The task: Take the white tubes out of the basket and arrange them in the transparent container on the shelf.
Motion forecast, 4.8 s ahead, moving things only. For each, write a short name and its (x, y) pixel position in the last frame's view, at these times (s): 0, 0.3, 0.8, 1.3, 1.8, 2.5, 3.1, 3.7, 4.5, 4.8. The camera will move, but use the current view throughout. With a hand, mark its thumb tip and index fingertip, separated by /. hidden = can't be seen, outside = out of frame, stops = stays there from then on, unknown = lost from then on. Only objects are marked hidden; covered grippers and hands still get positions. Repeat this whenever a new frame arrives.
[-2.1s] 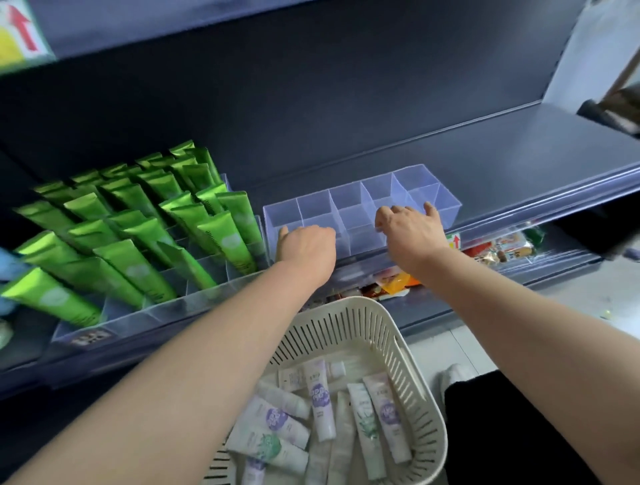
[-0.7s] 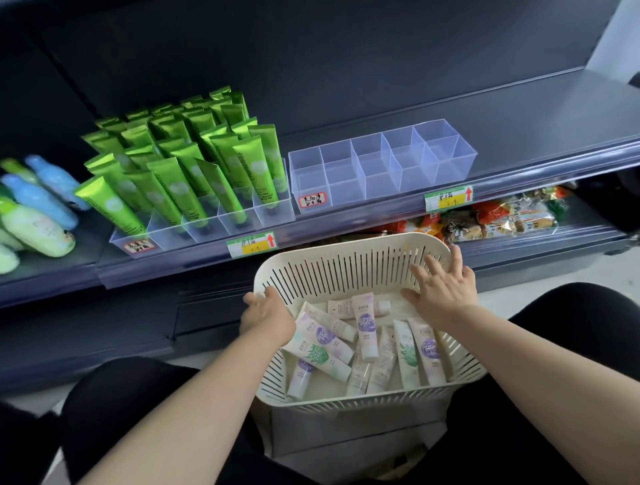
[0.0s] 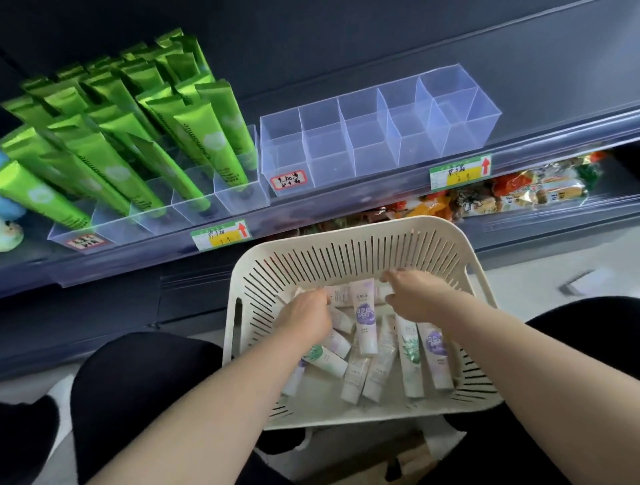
white tube with purple label: (365, 316) (368, 323) (341, 317) (328, 323) (341, 266) (397, 22) (404, 67) (406, 78) stops
white tube with purple label: (436, 350) (436, 350) (436, 350) (431, 355) (401, 292) (481, 0) (461, 63) stops
left hand: (330, 309)/(332, 303) (366, 298)/(341, 282) (343, 302)/(334, 295) (329, 313)/(319, 311) (344, 259)/(331, 255) (393, 6)/outside (399, 33)/(402, 14) (397, 24)/outside (316, 280)/(338, 252) (295, 329)/(307, 297)
right hand: (390, 296)/(381, 277) (415, 297)/(402, 288) (421, 303)/(412, 294) (419, 319)/(412, 302) (402, 268)/(397, 254) outside (472, 13)/outside (475, 25)/outside (373, 276)/(362, 246) (376, 329)/(363, 305)

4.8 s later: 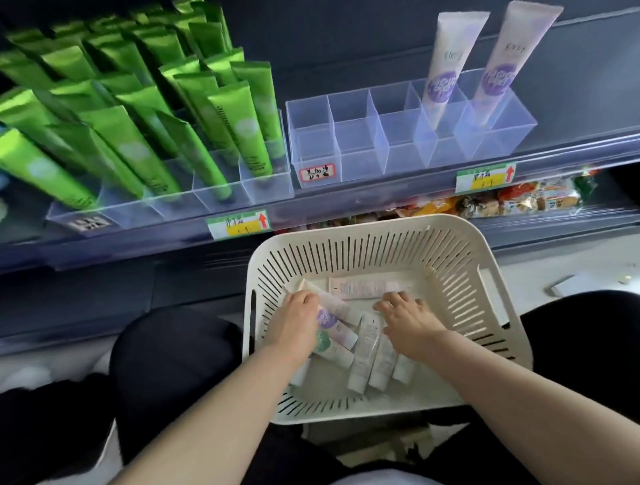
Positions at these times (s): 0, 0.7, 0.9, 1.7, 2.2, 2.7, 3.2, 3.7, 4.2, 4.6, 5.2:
white tube with green label: (328, 346) (328, 346) (328, 346) (327, 353) (334, 331) (476, 96) (472, 86) (462, 102) (459, 98) (453, 101) (453, 101)
white tube with green label: (405, 368) (405, 368) (411, 362) (408, 330) (407, 292) (515, 137) (550, 64) (513, 88) (502, 102) (521, 89) (521, 89)
left hand: (309, 321)/(320, 290) (307, 329)/(310, 312) (310, 337)/(308, 312) (298, 342)/(303, 324) (337, 305)/(335, 315) (458, 38)/(480, 23) (487, 24)/(497, 32) (501, 21)/outside (477, 41)/(497, 8) (456, 67)/(472, 32) (341, 181)/(356, 158)
right hand: (388, 324)/(374, 300) (413, 339)/(401, 301) (424, 346)/(417, 316) (402, 325)/(402, 309) (412, 279)/(407, 272) (576, 109)/(573, 57) (611, 30)/outside (556, 51)/outside (551, 56)/outside (531, 84)/(517, 39) (404, 235)/(400, 216)

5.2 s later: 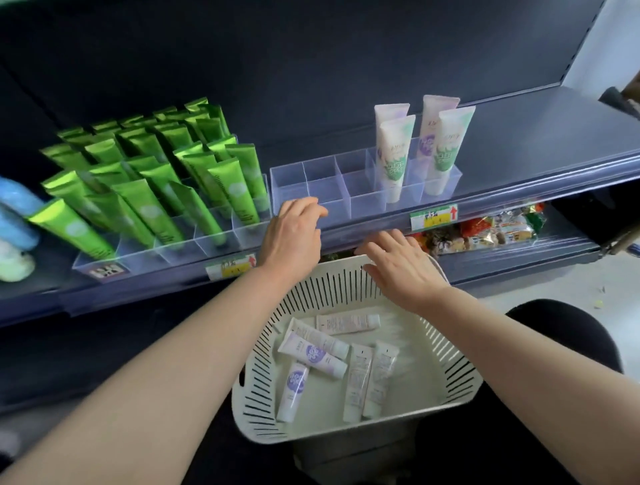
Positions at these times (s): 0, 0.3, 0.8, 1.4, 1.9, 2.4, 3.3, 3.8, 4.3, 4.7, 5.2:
white tube with green label: (380, 380) (380, 380) (380, 380) (380, 384) (370, 385) (409, 357) (379, 308) (411, 365) stops
white tube with green label: (357, 382) (357, 382) (357, 382) (357, 382) (357, 382) (369, 362) (345, 315) (328, 253) (328, 379) (312, 379) (308, 374)
left hand: (312, 226)/(323, 208) (307, 282)/(325, 268) (300, 359)/(302, 340) (304, 362)/(310, 337) (326, 352)/(330, 334) (366, 373)/(356, 354) (346, 304)/(342, 294) (320, 233)/(320, 217) (312, 355)/(310, 339) (298, 362)/(296, 347) (298, 360)/(293, 341)
right hand: (368, 267)/(364, 252) (359, 310)/(350, 294) (386, 355)/(372, 338) (388, 352)/(376, 336) (380, 367)/(379, 357) (411, 334)/(410, 327) (385, 294)/(376, 282) (403, 243)/(390, 245) (377, 324)/(368, 328) (345, 332)/(333, 332) (329, 354)/(330, 345)

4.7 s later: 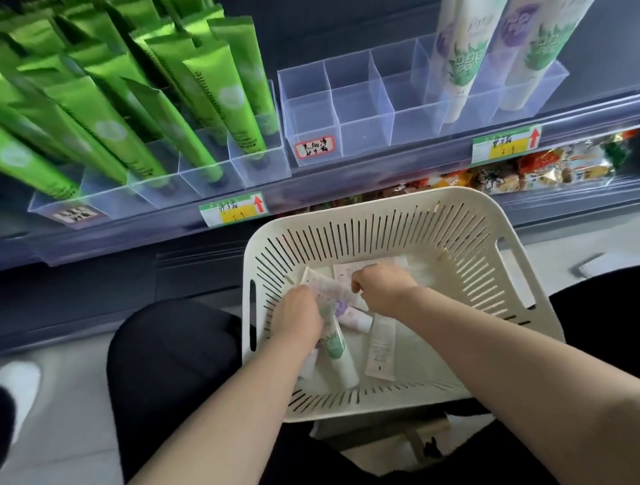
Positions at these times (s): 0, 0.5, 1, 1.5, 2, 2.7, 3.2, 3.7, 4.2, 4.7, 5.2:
white tube with purple label: (346, 312) (343, 311) (368, 315) (375, 297) (394, 288) (459, 62) (427, 24) (393, 11) (402, 51) (399, 92) (399, 92)
white tube with purple label: (309, 364) (309, 364) (309, 364) (334, 350) (340, 309) outside (354, 41) (350, 44) (350, 50) (347, 96) (347, 96)
left hand: (315, 318)/(313, 302) (316, 315)/(309, 293) (323, 329)/(318, 319) (329, 331)/(332, 330) (331, 270)/(333, 275) outside outside outside outside (338, 56)/(371, 28) (326, 261)/(341, 248)
right hand: (370, 287)/(356, 285) (350, 309)/(351, 298) (384, 320)/(382, 298) (378, 310)/(391, 306) (385, 266)/(391, 264) outside outside outside outside (430, 47)/(411, 6) (414, 261)/(393, 240)

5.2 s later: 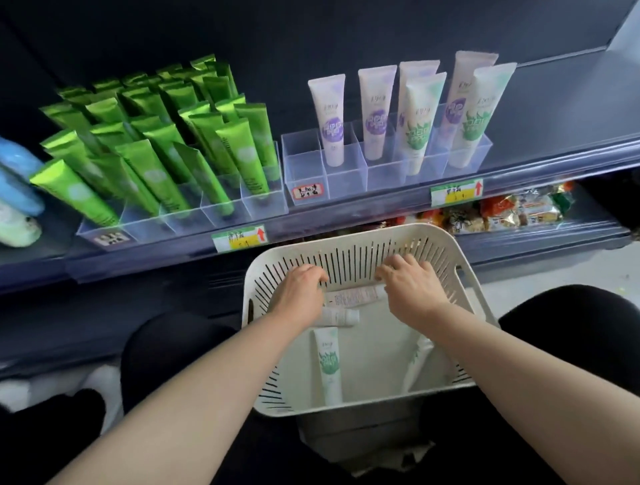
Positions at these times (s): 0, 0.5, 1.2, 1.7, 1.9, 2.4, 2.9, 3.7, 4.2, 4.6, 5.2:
white tube with green label: (334, 316) (334, 316) (334, 320) (358, 329) (361, 330) (370, 333) (386, 304) (384, 283) (370, 163) (366, 112) (369, 112)
white tube with purple label: (354, 296) (354, 296) (354, 296) (354, 296) (354, 296) (354, 296) (357, 303) (337, 274) (313, 137) (294, 103) (299, 138)
left hand: (315, 283)/(328, 274) (299, 337)/(303, 325) (308, 333)/(306, 324) (317, 339)/(308, 336) (325, 341)/(310, 335) (325, 319)/(338, 294) (343, 315)/(340, 293) (325, 256)/(330, 250) (301, 91)/(310, 88) (276, 49)/(288, 45) (280, 78)/(295, 60)
right hand: (389, 284)/(372, 267) (382, 316)/(365, 304) (357, 332)/(354, 315) (359, 343)/(369, 310) (365, 345)/(364, 317) (368, 339)/(371, 311) (382, 303)/(386, 293) (377, 257)/(380, 247) (373, 121)/(374, 115) (377, 69)/(374, 65) (381, 65)/(377, 60)

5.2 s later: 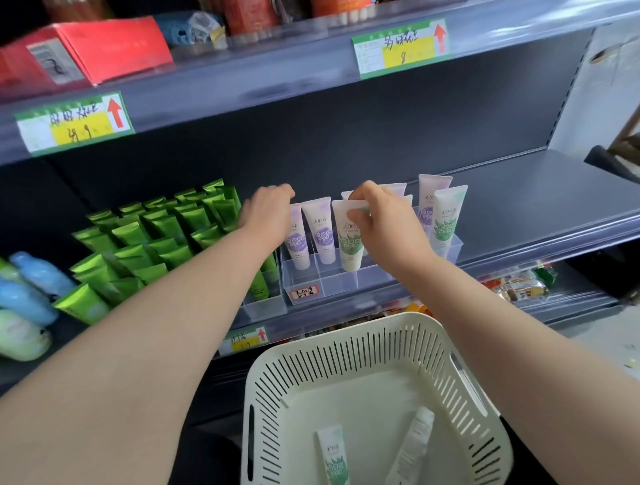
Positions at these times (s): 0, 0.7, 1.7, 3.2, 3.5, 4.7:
white tube with green label: (411, 448) (411, 448) (411, 448) (367, 400) (370, 403) (322, 243)
white tube with green label: (334, 458) (334, 458) (334, 458) (341, 471) (337, 435) (294, 250)
white tube with green label: (350, 236) (362, 243) stops
left hand: (277, 204)/(289, 189) (297, 234)/(317, 220) (327, 361)/(348, 353) (337, 450)/(329, 440) (336, 422)/(338, 406) (287, 232)/(294, 218)
right hand: (356, 203)/(353, 198) (361, 205)/(360, 197) (384, 356)/(374, 358) (369, 406)/(363, 397) (376, 391)/(368, 387) (327, 208)/(321, 203)

